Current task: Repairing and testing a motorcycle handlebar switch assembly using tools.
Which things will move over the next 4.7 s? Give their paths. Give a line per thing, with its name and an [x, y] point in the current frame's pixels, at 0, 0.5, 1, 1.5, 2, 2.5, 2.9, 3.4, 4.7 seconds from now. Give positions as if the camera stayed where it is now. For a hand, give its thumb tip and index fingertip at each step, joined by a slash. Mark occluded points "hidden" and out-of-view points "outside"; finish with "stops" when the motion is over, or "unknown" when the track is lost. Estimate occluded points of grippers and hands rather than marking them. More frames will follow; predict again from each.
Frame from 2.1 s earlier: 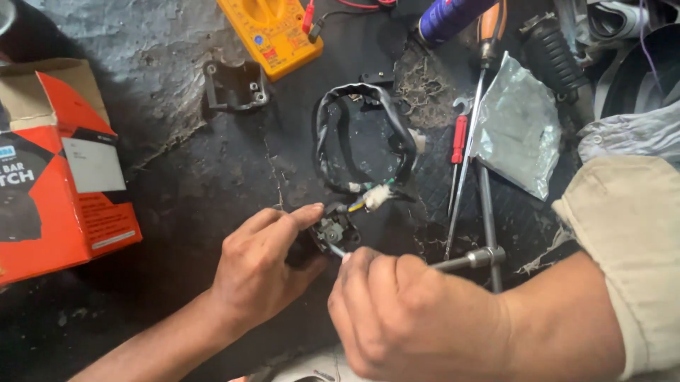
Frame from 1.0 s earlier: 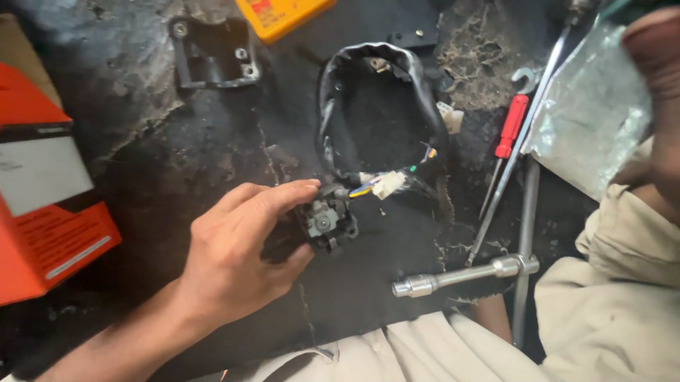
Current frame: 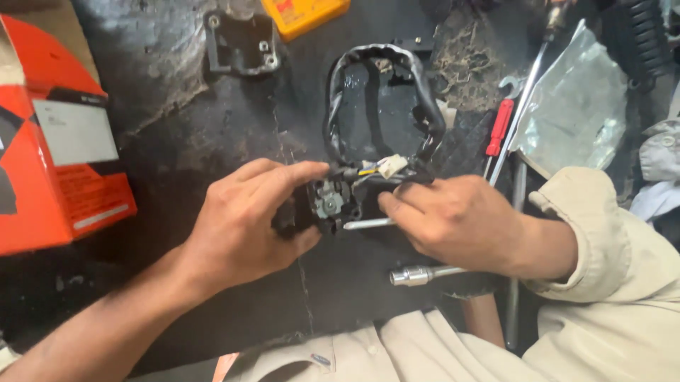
green-handled screwdriver: [385, 223] [382, 229] [380, 260] [383, 246] [385, 245] [385, 244] [385, 243] [382, 245] [517, 169]
left hand: [311, 229]/[322, 168] [316, 223]/[323, 161] [308, 219]/[322, 157] [312, 221]/[324, 162] [314, 225]/[324, 162] [315, 225]/[324, 163] [314, 226]/[325, 162] [314, 226]/[328, 161] [319, 211]/[314, 148]
right hand: [408, 222]/[387, 199] [391, 223]/[377, 200] [393, 234]/[376, 219] [396, 225]/[379, 210] [390, 223]/[379, 210] [381, 221]/[377, 205] [387, 220]/[376, 205] [398, 225]/[376, 209] [452, 163]/[451, 149]

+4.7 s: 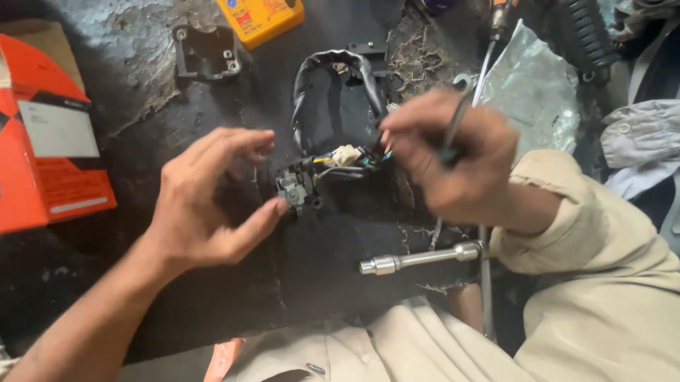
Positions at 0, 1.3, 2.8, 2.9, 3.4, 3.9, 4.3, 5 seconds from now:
green-handled screwdriver: [449, 146] [348, 92] [378, 114] [380, 114] [377, 110] [379, 104] [380, 105] [367, 122]
black switch housing half: [207, 53] [207, 53] [207, 53] [207, 53] [245, 58] [273, 76] [270, 87] [280, 87]
handlebar switch assembly with wiring harness: [319, 163] [313, 121] [313, 126] [301, 131] [302, 134] [302, 133] [302, 131] [309, 125]
left hand: [278, 197]/[269, 137] [305, 126]/[309, 106] [265, 91]/[245, 35] [216, 55]/outside [223, 63]/outside [259, 83]/[213, 13] [266, 92]/[206, 22] [276, 103]/[216, 27]
right hand: [394, 145]/[390, 131] [328, 118]/[327, 93] [331, 124]/[328, 89] [333, 124]/[330, 90] [341, 119]/[329, 89] [338, 114]/[331, 82] [339, 115]/[331, 81] [343, 107]/[327, 75]

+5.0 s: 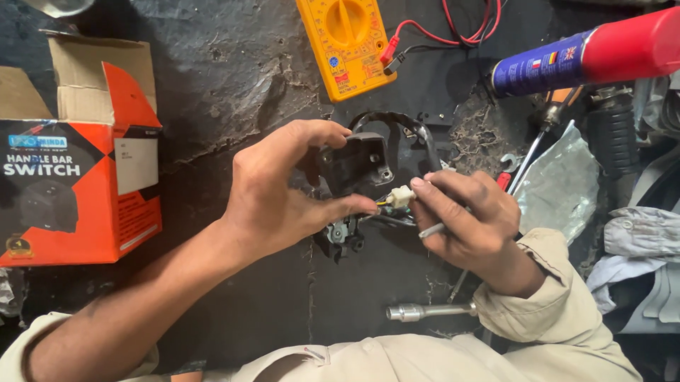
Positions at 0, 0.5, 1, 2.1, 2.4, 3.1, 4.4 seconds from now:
green-handled screwdriver: [440, 227] [441, 229] [415, 248] [452, 223] [450, 219] [444, 208] [436, 228]
black switch housing half: [358, 163] [350, 161] [364, 170] [391, 205] [396, 196] [376, 205] [349, 183]
handlebar switch assembly with wiring harness: [380, 208] [373, 210] [378, 222] [396, 230] [397, 223] [393, 270] [396, 213]
left hand: [372, 204]/[339, 135] [371, 193]/[337, 135] [375, 198]/[345, 144] [379, 222]/[387, 167] [375, 210]/[384, 166] [399, 240]/[374, 175] [370, 213]/[366, 162]
right hand: [414, 199]/[415, 182] [419, 204]/[433, 194] [384, 226]/[416, 179] [405, 206]/[411, 193] [410, 196]/[415, 189] [405, 200]/[401, 191] [401, 214]/[407, 196]

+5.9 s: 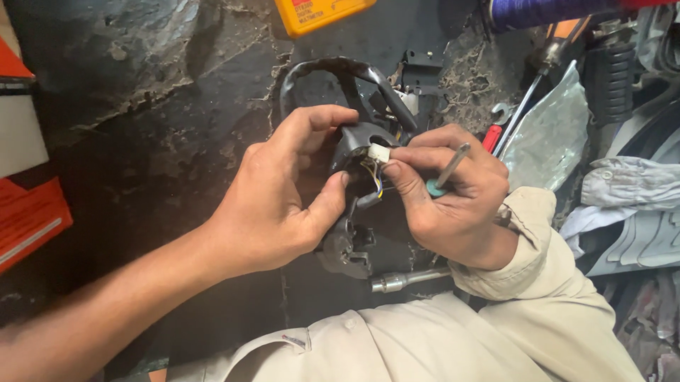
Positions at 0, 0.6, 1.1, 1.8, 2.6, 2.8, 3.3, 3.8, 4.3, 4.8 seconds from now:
green-handled screwdriver: [439, 181] [422, 195] [429, 207] [430, 224] [408, 209] [408, 214] [424, 185] [434, 177] [426, 171] [427, 177]
black switch housing half: [359, 149] [357, 152] [352, 138] [339, 134] [350, 148] [351, 149] [351, 146] [346, 163] [348, 166] [345, 173]
handlebar switch assembly with wiring harness: [374, 193] [375, 186] [380, 194] [387, 201] [369, 193] [370, 190] [358, 187] [347, 191] [354, 192] [352, 197]
left hand: [345, 181]/[352, 117] [345, 174]/[352, 112] [339, 172]/[351, 110] [341, 162]/[341, 95] [338, 177]/[355, 122] [339, 177]/[356, 122] [351, 151]/[353, 123] [336, 152]/[341, 127] [340, 157]/[342, 136] [337, 186]/[350, 142]
right hand: [388, 161]/[398, 153] [389, 154]/[400, 143] [394, 165]/[407, 160] [396, 182]/[409, 174] [381, 166]/[394, 157] [376, 170]/[393, 158] [368, 156]/[390, 151] [384, 169]/[390, 141] [382, 167]/[382, 142] [381, 178]/[382, 153]

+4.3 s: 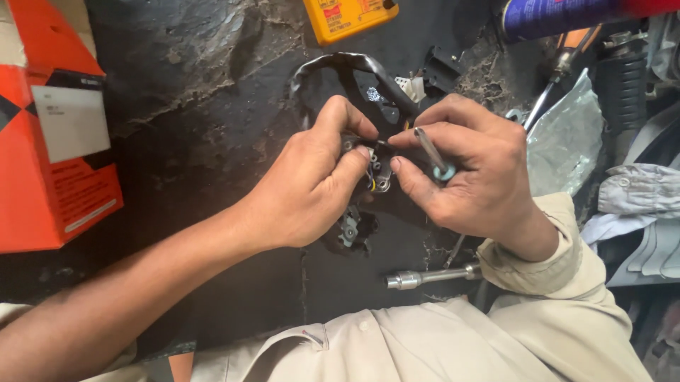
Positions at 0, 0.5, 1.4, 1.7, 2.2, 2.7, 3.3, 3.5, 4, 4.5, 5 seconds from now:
green-handled screwdriver: [440, 166] [440, 171] [412, 173] [423, 169] [439, 173] [453, 176] [445, 153] [475, 148] [470, 148] [421, 187] [397, 169]
black switch housing half: [368, 159] [364, 166] [365, 162] [360, 163] [367, 165] [372, 170] [365, 159] [368, 162] [354, 164] [357, 156] [364, 160]
left hand: [360, 151]/[363, 132] [356, 177]/[370, 138] [354, 184]/[366, 137] [363, 164]/[369, 131] [358, 154]/[366, 135] [359, 166]/[361, 142] [361, 162]/[356, 124] [358, 161]/[356, 122] [348, 159]/[345, 124] [351, 162]/[337, 132] [362, 168]/[348, 145]
right hand: [399, 162]/[399, 138] [397, 172]/[399, 148] [380, 161]/[386, 146] [386, 162]/[390, 142] [400, 175]/[395, 150] [399, 187]/[404, 157] [395, 169]/[405, 148] [424, 160]/[428, 147] [443, 158]/[438, 132] [461, 219]/[430, 157] [442, 208]/[417, 157]

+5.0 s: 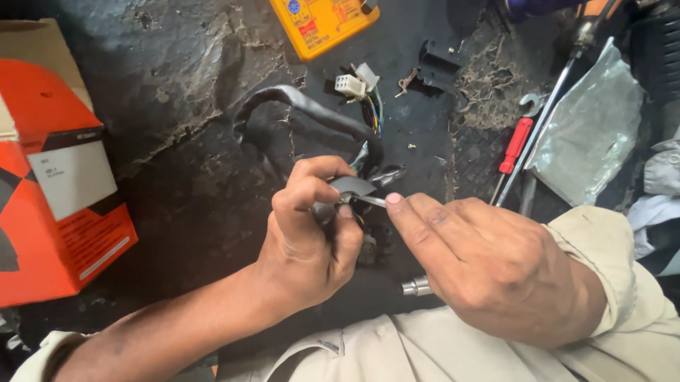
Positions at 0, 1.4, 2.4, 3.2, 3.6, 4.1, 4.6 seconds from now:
green-handled screwdriver: [382, 203] [420, 211] [393, 207] [395, 211] [401, 209] [383, 207] [400, 189]
black switch housing half: [346, 197] [349, 187] [346, 188] [353, 199] [351, 197] [356, 205] [359, 207]
handlebar switch assembly with wiring harness: [360, 218] [354, 204] [356, 206] [364, 216] [363, 213] [360, 218] [380, 208]
left hand: [348, 202]/[325, 188] [331, 195]/[324, 172] [338, 197]/[328, 169] [346, 206]/[333, 176] [344, 204]/[330, 177] [341, 204]/[331, 183] [363, 245]/[372, 175]
right hand: [434, 238]/[400, 192] [485, 268]/[441, 207] [448, 252]/[414, 204] [453, 260]/[416, 203] [456, 264]/[416, 203] [443, 251]/[403, 204] [458, 221]/[414, 185]

